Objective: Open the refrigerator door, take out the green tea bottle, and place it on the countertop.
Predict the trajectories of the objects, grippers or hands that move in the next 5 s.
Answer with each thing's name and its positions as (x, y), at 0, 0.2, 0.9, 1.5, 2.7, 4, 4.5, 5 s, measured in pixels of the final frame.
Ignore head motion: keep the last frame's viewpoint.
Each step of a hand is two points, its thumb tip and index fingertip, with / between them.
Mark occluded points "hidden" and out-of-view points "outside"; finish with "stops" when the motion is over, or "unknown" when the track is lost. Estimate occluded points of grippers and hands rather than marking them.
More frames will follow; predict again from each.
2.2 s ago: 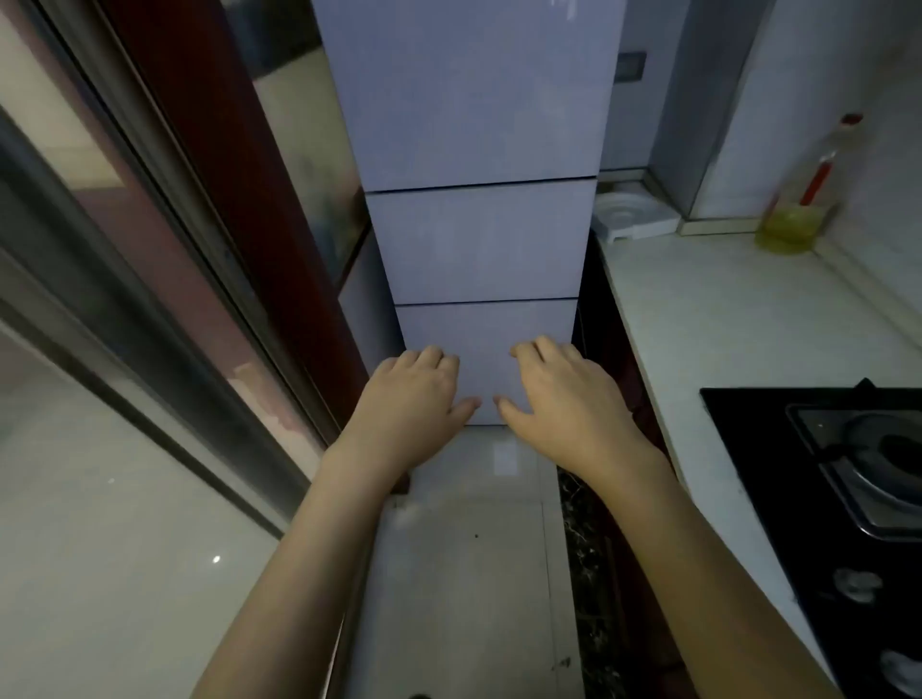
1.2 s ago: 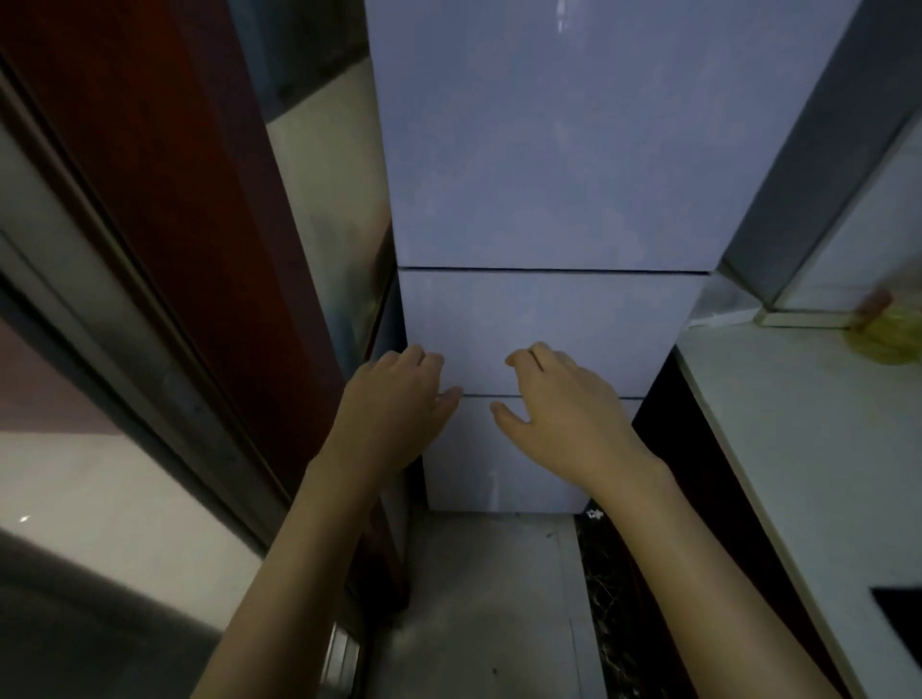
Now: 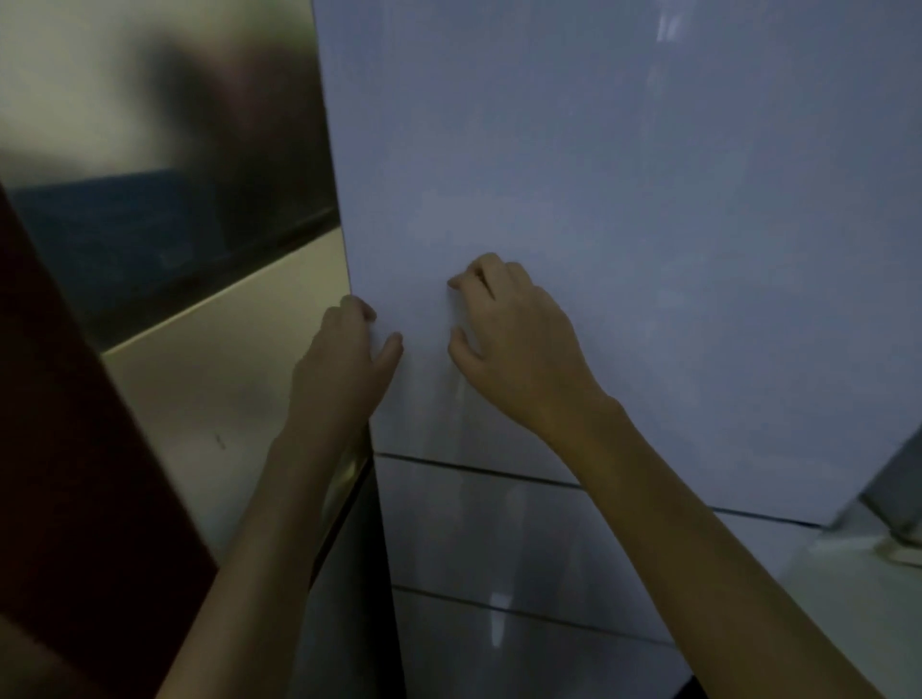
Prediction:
upper refrigerator door: (634, 238) (634, 238) (596, 220) (587, 223) (614, 257) hidden outside outside
left hand: (400, 330)/(372, 314) (414, 343)/(340, 302) (400, 347)/(388, 342) (391, 354)/(382, 341) (332, 467)/(331, 423) unknown
right hand: (465, 325)/(464, 295) (446, 330)/(435, 268) (383, 318)/(371, 254) (367, 289)/(349, 210) (281, 397)/(275, 311) unknown

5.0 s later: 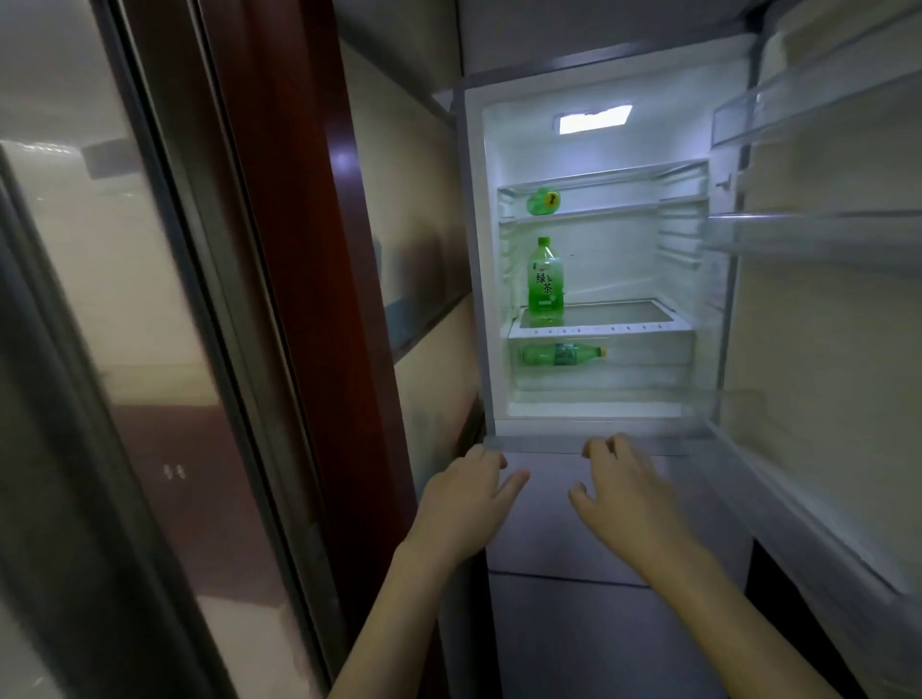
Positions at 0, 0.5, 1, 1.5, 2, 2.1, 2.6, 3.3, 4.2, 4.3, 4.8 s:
green tea bottle: (545, 281) (545, 281) (545, 281) (545, 281) (545, 281) (545, 281) (545, 281) (546, 284) (570, 284) (577, 284) (589, 299)
green bottle cap: (543, 242) (543, 242) (543, 242) (543, 242) (543, 242) (543, 242) (543, 242) (544, 240) (576, 234) (581, 231) (592, 239)
left hand: (526, 465)/(506, 459) (504, 424)/(488, 433) (537, 388)/(523, 396) (560, 335)/(545, 340) (560, 311)/(549, 318) (558, 307)/(547, 314) (552, 286)/(539, 290) (560, 271)/(531, 260) (590, 271)/(564, 262) (595, 269)/(570, 260) (608, 282)/(583, 272)
right hand: (576, 472)/(587, 456) (546, 419)/(555, 406) (580, 388)/(588, 378) (587, 341)/(592, 335) (584, 319)/(590, 313) (582, 314)/(589, 308) (571, 310)/(580, 298) (555, 310)/(562, 306) (589, 302)/(578, 304) (592, 297)/(583, 308) (606, 314)/(603, 327)

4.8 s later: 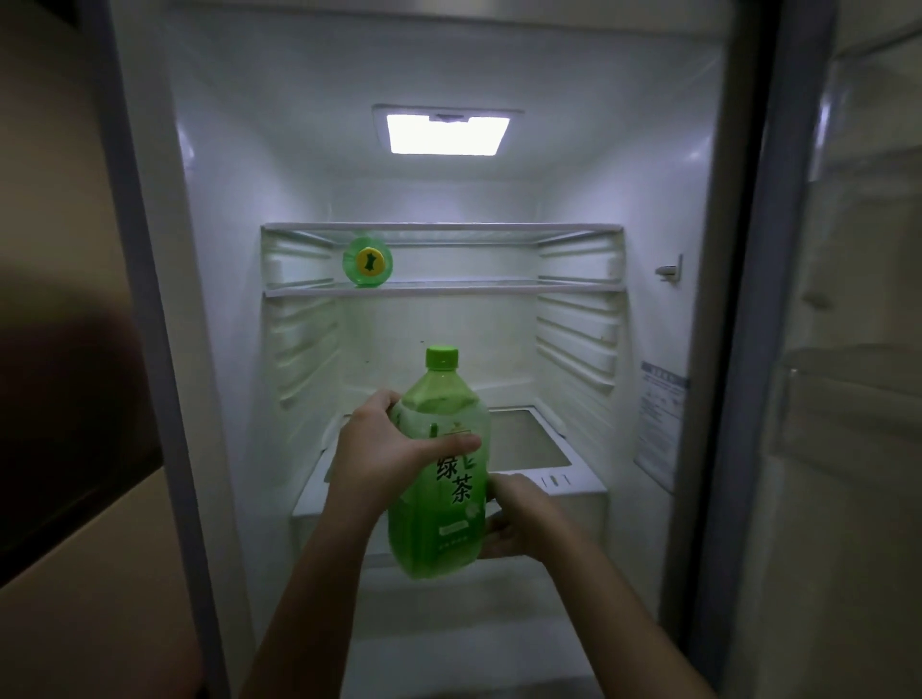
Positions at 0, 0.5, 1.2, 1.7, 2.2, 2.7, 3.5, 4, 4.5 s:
green tea bottle: (438, 468) (449, 576) outside hidden hidden hidden hidden hidden hidden
green bottle cap: (441, 357) (453, 434) hidden hidden hidden hidden hidden hidden hidden
left hand: (476, 445)/(426, 411) (499, 552)/(431, 486) outside unknown
right hand: (472, 488)/(466, 511) (485, 578)/(483, 609) outside unknown

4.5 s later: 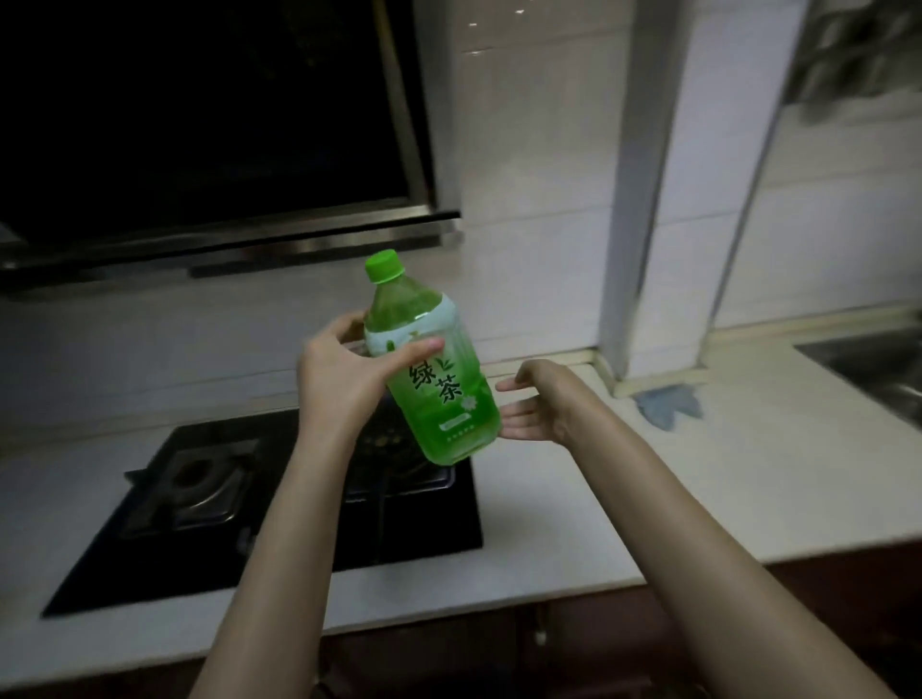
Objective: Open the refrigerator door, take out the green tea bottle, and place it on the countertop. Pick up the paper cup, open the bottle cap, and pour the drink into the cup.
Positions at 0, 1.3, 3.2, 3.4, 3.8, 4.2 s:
green tea bottle: (431, 366) (788, 394) (688, 406) stops
green bottle cap: (383, 267) (757, 341) (670, 373) (659, 374) (665, 373) (677, 369)
left hand: (440, 345)/(392, 317) (778, 399)/(719, 369) (685, 423)/(661, 385) (680, 422)/(649, 386) (684, 421)/(653, 386) (691, 417)/(662, 382)
right hand: (519, 387)/(500, 393) (796, 419)/(780, 424) unknown

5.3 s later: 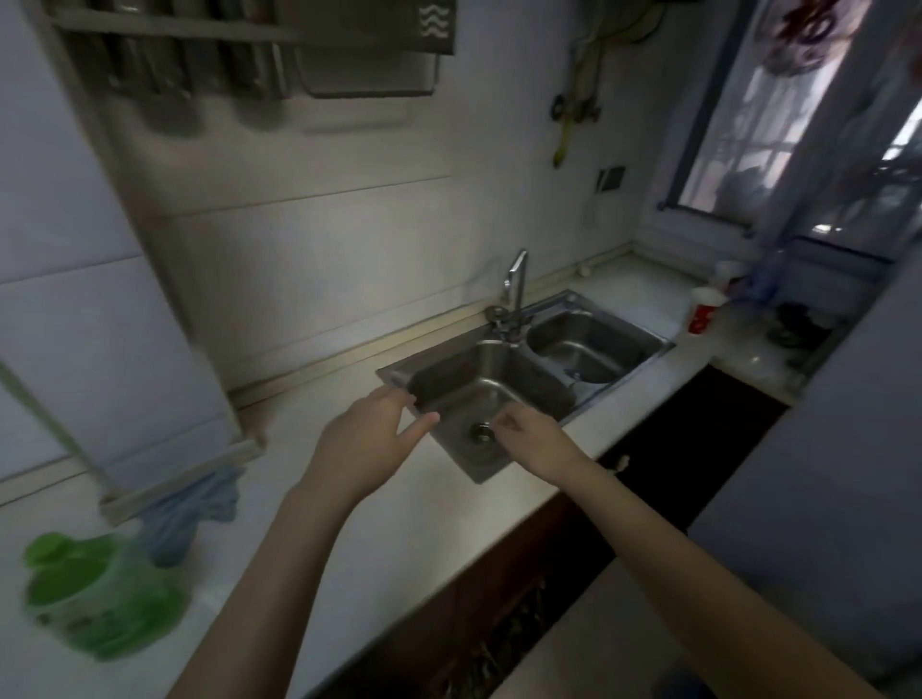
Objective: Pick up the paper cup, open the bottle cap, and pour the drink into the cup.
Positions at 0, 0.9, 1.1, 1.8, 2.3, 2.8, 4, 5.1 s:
red and white paper cup: (703, 310) (703, 310) (703, 310) (703, 310) (689, 304) (606, 271) (425, 318) (200, 442)
left hand: (436, 408)/(419, 390) (605, 293)/(589, 290) (611, 287)/(597, 280) (647, 254)/(632, 249) (627, 271)/(611, 268) (607, 268)/(587, 259) (436, 323)/(402, 288) (212, 464)/(174, 409)
right hand: (494, 424)/(493, 433) (642, 316)/(645, 318) (654, 309)/(658, 308) unknown

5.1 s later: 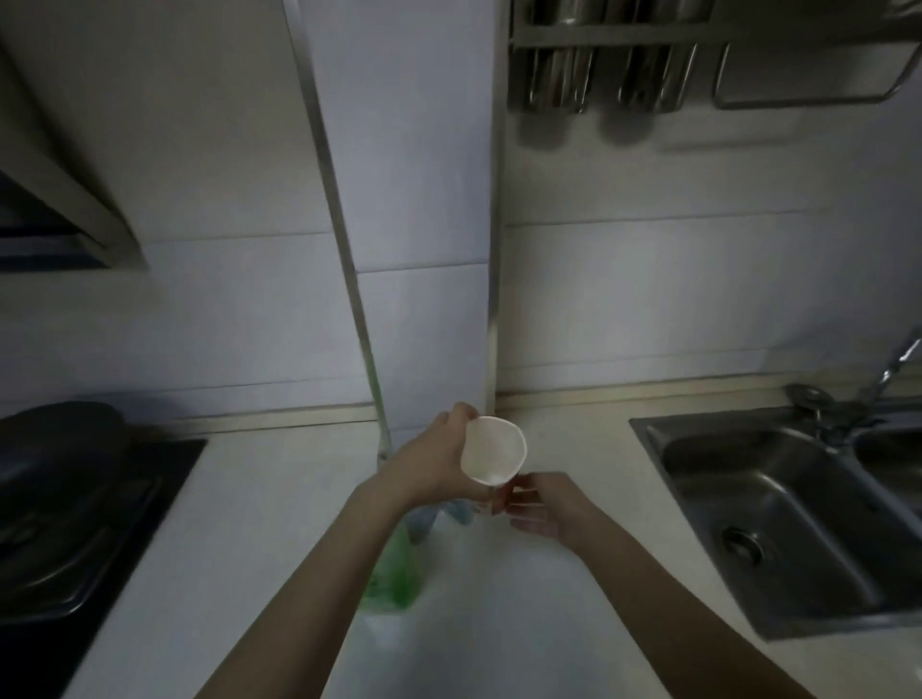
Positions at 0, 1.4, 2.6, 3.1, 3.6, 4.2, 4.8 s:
green tea bottle: (390, 572) (390, 572) (373, 566) stops
red and white paper cup: (490, 463) (465, 569) stops
left hand: (501, 496)/(478, 422) (388, 524)/(366, 471) (370, 576)/(367, 501) (367, 579)/(367, 518) (368, 579)/(368, 515) stops
right hand: (515, 488)/(505, 492) (380, 438)/(379, 441) (338, 517)/(360, 495) (337, 497)/(384, 497) (331, 507)/(382, 499) (332, 505)/(361, 474) (337, 512)/(354, 470)

